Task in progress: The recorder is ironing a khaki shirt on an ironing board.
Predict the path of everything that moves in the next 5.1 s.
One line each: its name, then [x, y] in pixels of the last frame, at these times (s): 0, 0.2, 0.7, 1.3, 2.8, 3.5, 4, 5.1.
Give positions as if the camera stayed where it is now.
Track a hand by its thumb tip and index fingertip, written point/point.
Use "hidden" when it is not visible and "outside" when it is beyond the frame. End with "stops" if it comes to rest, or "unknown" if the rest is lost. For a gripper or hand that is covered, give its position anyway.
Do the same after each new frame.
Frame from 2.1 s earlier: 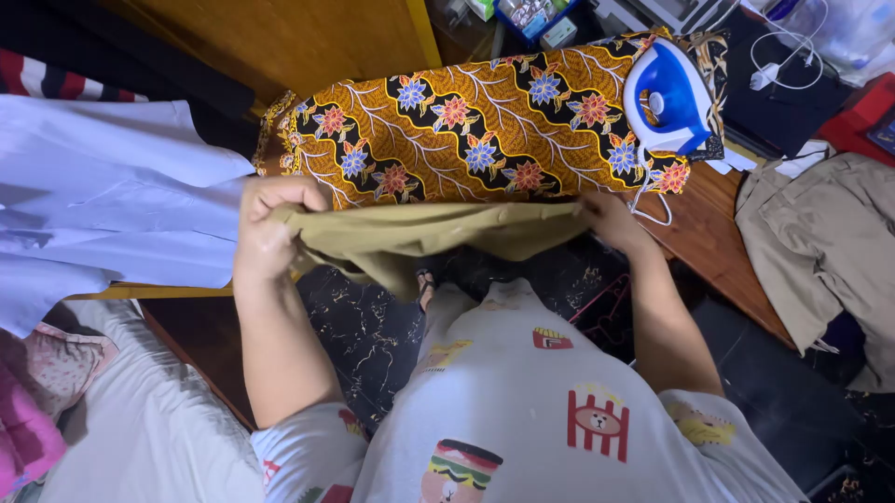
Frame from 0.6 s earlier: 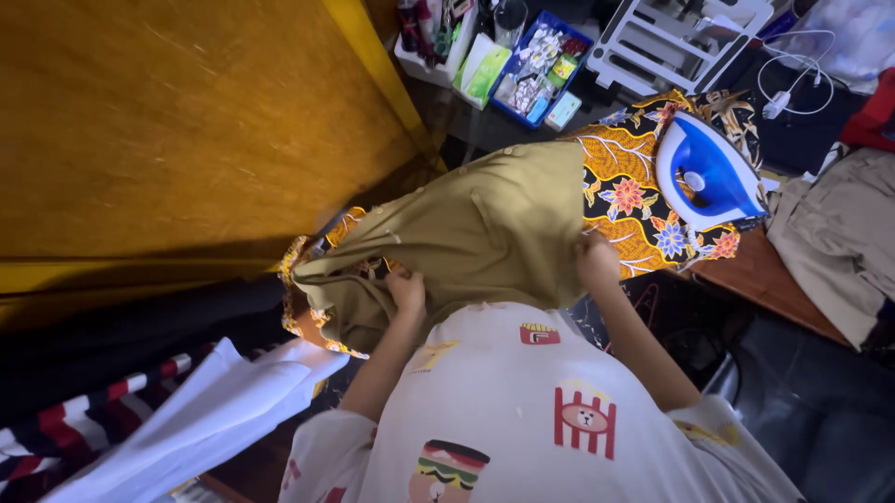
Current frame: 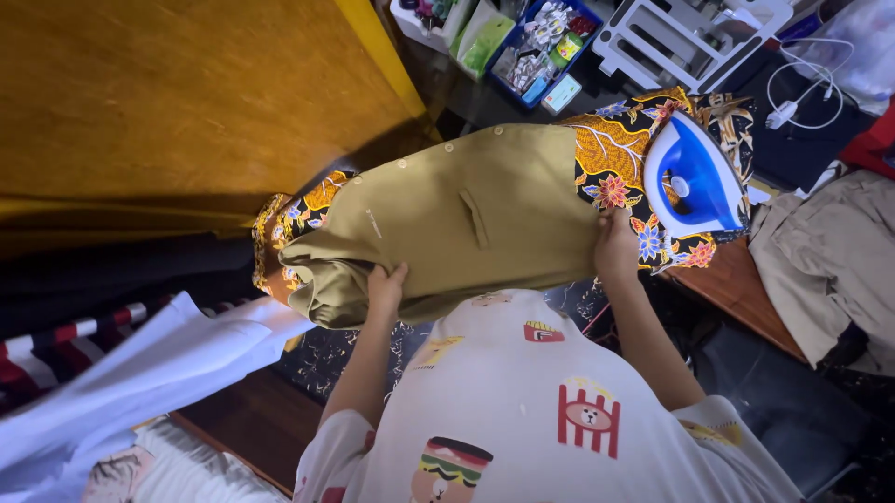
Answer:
khaki buttoned shirt: [447, 224] [451, 229] [456, 229] [457, 217] [419, 263] [407, 275] [411, 273] [446, 220]
left hand: [404, 264]/[401, 261] [408, 279]/[403, 282] [388, 221]/[378, 208] [369, 191]/[369, 181] [346, 259]/[342, 249] [336, 280]/[344, 267] [333, 268]/[340, 257] [402, 221]/[383, 213]
right hand: [605, 219]/[608, 216] [598, 226]/[605, 221] [576, 177]/[585, 149] [558, 141]/[564, 139] [491, 221]/[501, 196] [479, 253]/[466, 238] [474, 225]/[463, 211] [573, 200]/[596, 179]

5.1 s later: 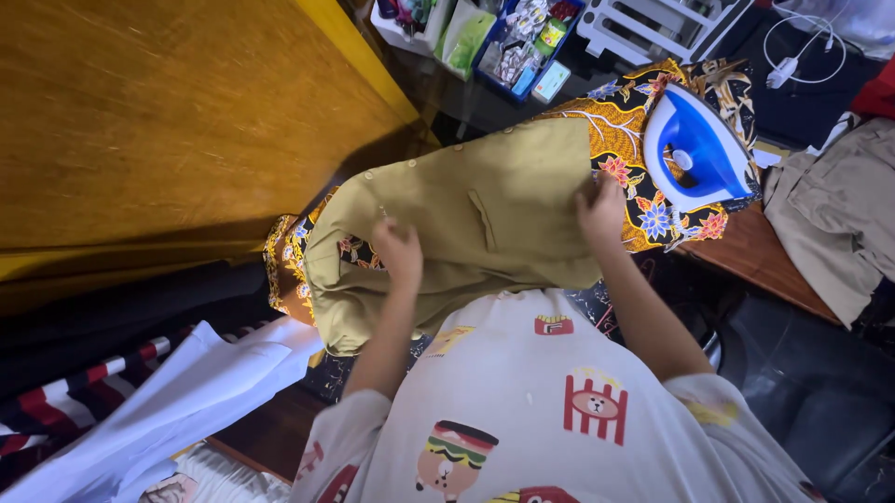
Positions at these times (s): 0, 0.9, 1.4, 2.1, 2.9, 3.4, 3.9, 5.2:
khaki buttoned shirt: [454, 224] [452, 228] [451, 237] [444, 231] [414, 240] [407, 247] [403, 248] [393, 252]
blue and white iron: [694, 151] [694, 151] [694, 151] [694, 139] [469, 246] [475, 268] [421, 300] [481, 194]
left hand: [411, 228]/[392, 221] [414, 277]/[412, 273] [429, 287]/[413, 275] [390, 249]/[392, 247] [381, 284]/[358, 275] [381, 294]/[379, 296] [373, 304]/[374, 302] [357, 298]/[358, 289]
right hand: [580, 193]/[602, 171] [586, 248]/[601, 217] [632, 214]/[632, 192] [657, 180]/[672, 149] [477, 236]/[474, 212] [492, 255]/[485, 226] [447, 299]/[437, 281] [483, 174]/[508, 155]

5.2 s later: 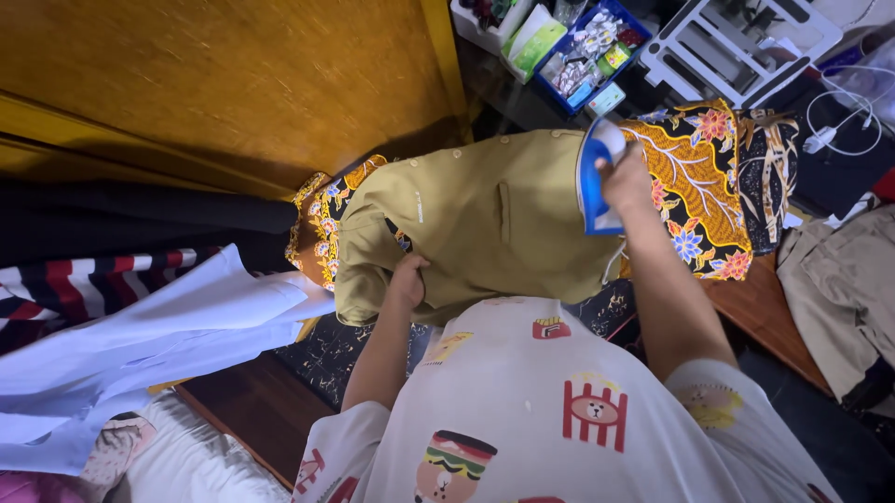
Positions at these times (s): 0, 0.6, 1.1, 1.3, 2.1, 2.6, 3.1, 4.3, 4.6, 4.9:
khaki buttoned shirt: [473, 224] [470, 226] [471, 224] [473, 223] [473, 224] [480, 217] [483, 213] [502, 234] [502, 234] [495, 235]
blue and white iron: [604, 177] [568, 205] [598, 197] [594, 238] [676, 198] [709, 199] stops
left hand: [426, 261]/[428, 253] [426, 256]/[429, 249] [425, 255]/[430, 245] [426, 254]/[431, 245] [418, 249]/[421, 241] [407, 248]/[405, 237] [392, 250]/[341, 236] [384, 229]/[376, 226] [383, 249]/[355, 246] [460, 276]/[440, 269]
right hand: [599, 161]/[631, 147] [557, 186]/[589, 168] [592, 185]/[612, 161] [591, 239]/[598, 220] [680, 186]/[705, 179] [594, 235]/[630, 217] [567, 222]/[588, 221] [628, 237]/[644, 233] [636, 243]/[652, 220] [620, 194]/[633, 167]

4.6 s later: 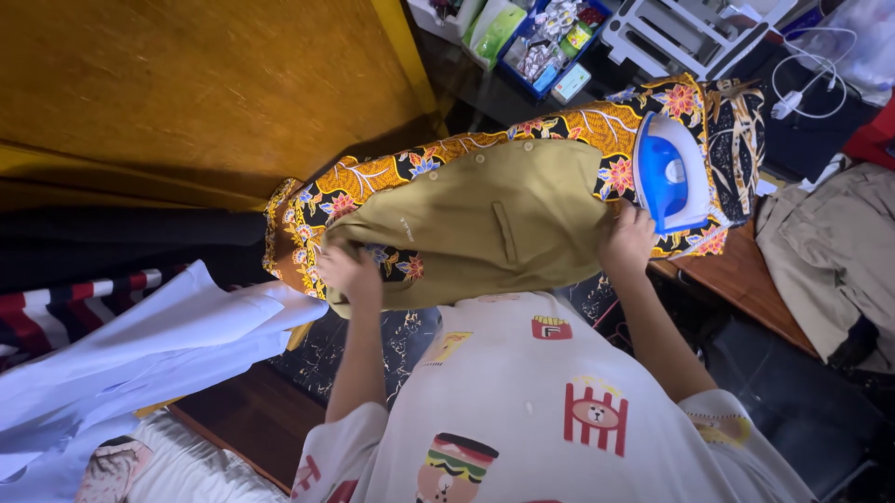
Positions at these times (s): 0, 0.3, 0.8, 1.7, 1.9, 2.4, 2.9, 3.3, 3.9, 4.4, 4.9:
khaki buttoned shirt: [473, 225] [466, 227] [464, 229] [490, 221] [489, 220] [485, 219] [478, 216] [474, 217] stops
blue and white iron: [670, 172] [670, 172] [670, 172] [670, 172] [670, 172] [670, 172] [670, 172] [661, 171] [556, 173] [551, 238] [508, 173]
left hand: [355, 250]/[325, 250] [435, 271]/[415, 265] [419, 290]/[411, 291] [400, 177]/[392, 174] [401, 179]/[390, 170] [396, 177]/[391, 173] [399, 195]/[383, 172] [405, 243]/[388, 237] [418, 244]/[391, 240] [411, 244]/[400, 242] [402, 243]/[400, 237]
right hand: [609, 222]/[624, 198] [589, 174]/[600, 145] [605, 143]/[615, 130] [613, 139]/[613, 139] [613, 140]/[616, 141] [499, 227]/[500, 190] [599, 176]/[614, 143] [664, 159]/[684, 150] [559, 160]/[577, 129] [550, 224]/[563, 201] [508, 157]/[517, 131]

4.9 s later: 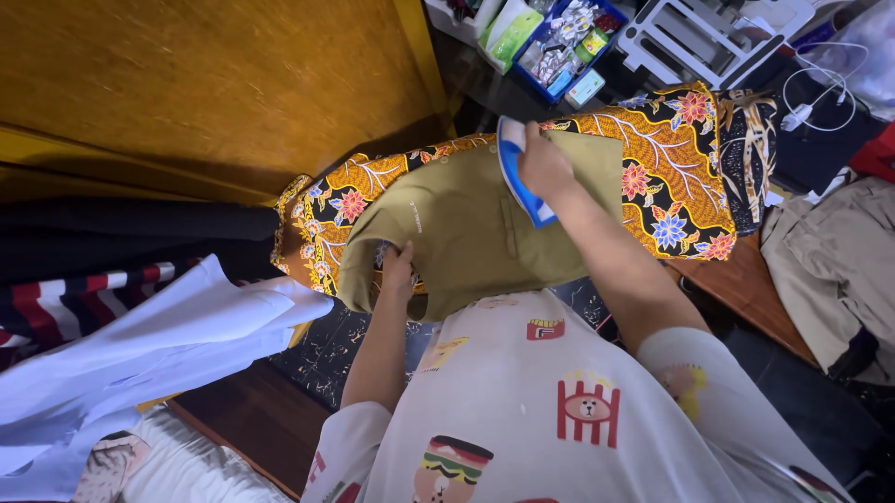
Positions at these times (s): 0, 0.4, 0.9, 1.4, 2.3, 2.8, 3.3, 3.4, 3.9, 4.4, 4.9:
khaki buttoned shirt: [482, 221] [472, 222] [479, 222] [479, 222] [479, 222] [475, 223] [493, 217] [498, 217] stops
blue and white iron: [526, 170] [544, 213] [531, 179] [579, 195] [546, 189] [510, 222] [480, 231] [477, 230] [477, 213] [457, 226] [439, 242]
left hand: [411, 240]/[408, 234] [405, 242]/[400, 232] [408, 242]/[401, 232] [406, 242]/[402, 234] [410, 245]/[405, 239] [404, 252]/[398, 241] [413, 259]/[409, 249] [416, 260]/[411, 252] [346, 251]/[347, 246] [371, 253]/[367, 257] [357, 216]/[356, 219]
right hand: [523, 156]/[532, 131] [538, 202]/[550, 180] [532, 164]/[544, 135] [584, 180]/[600, 158] [540, 176]/[556, 150] [498, 210]/[513, 187] [468, 218]/[482, 196] [468, 215]/[484, 193] [467, 196]/[477, 168] [445, 214]/[446, 185] [416, 245]/[404, 232]

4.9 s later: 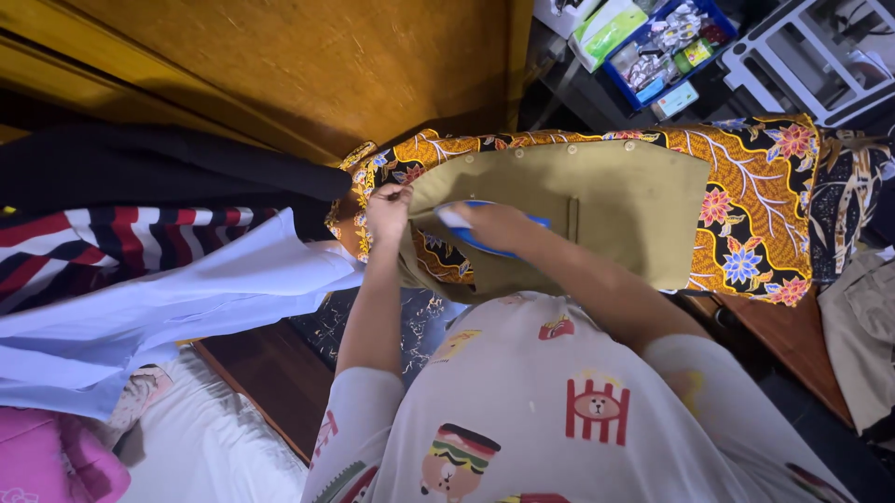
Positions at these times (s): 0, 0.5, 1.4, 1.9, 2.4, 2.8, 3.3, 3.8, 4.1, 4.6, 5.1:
blue and white iron: [489, 228] [507, 210] [467, 228] [476, 222] [477, 223] [521, 209] [503, 247] [496, 249] [521, 208] [551, 244] [580, 205]
left hand: [410, 187]/[407, 191] [403, 216]/[398, 214] [385, 211]/[378, 209] [387, 228]/[377, 222] [401, 220]/[375, 215] [413, 231]/[373, 213] [411, 228]/[371, 214] [405, 231]/[377, 216] [403, 231]/[377, 217] [402, 232]/[375, 216] [396, 228]/[373, 221]
right hand: [466, 227]/[455, 211] [497, 201]/[491, 187] [457, 231]/[442, 221] [463, 219]/[449, 201] [466, 204]/[460, 185] [513, 198]/[529, 171] [494, 242]/[501, 207] [480, 256]/[477, 223] [511, 197]/[526, 167] [545, 234]/[543, 203] [584, 192]/[586, 164]

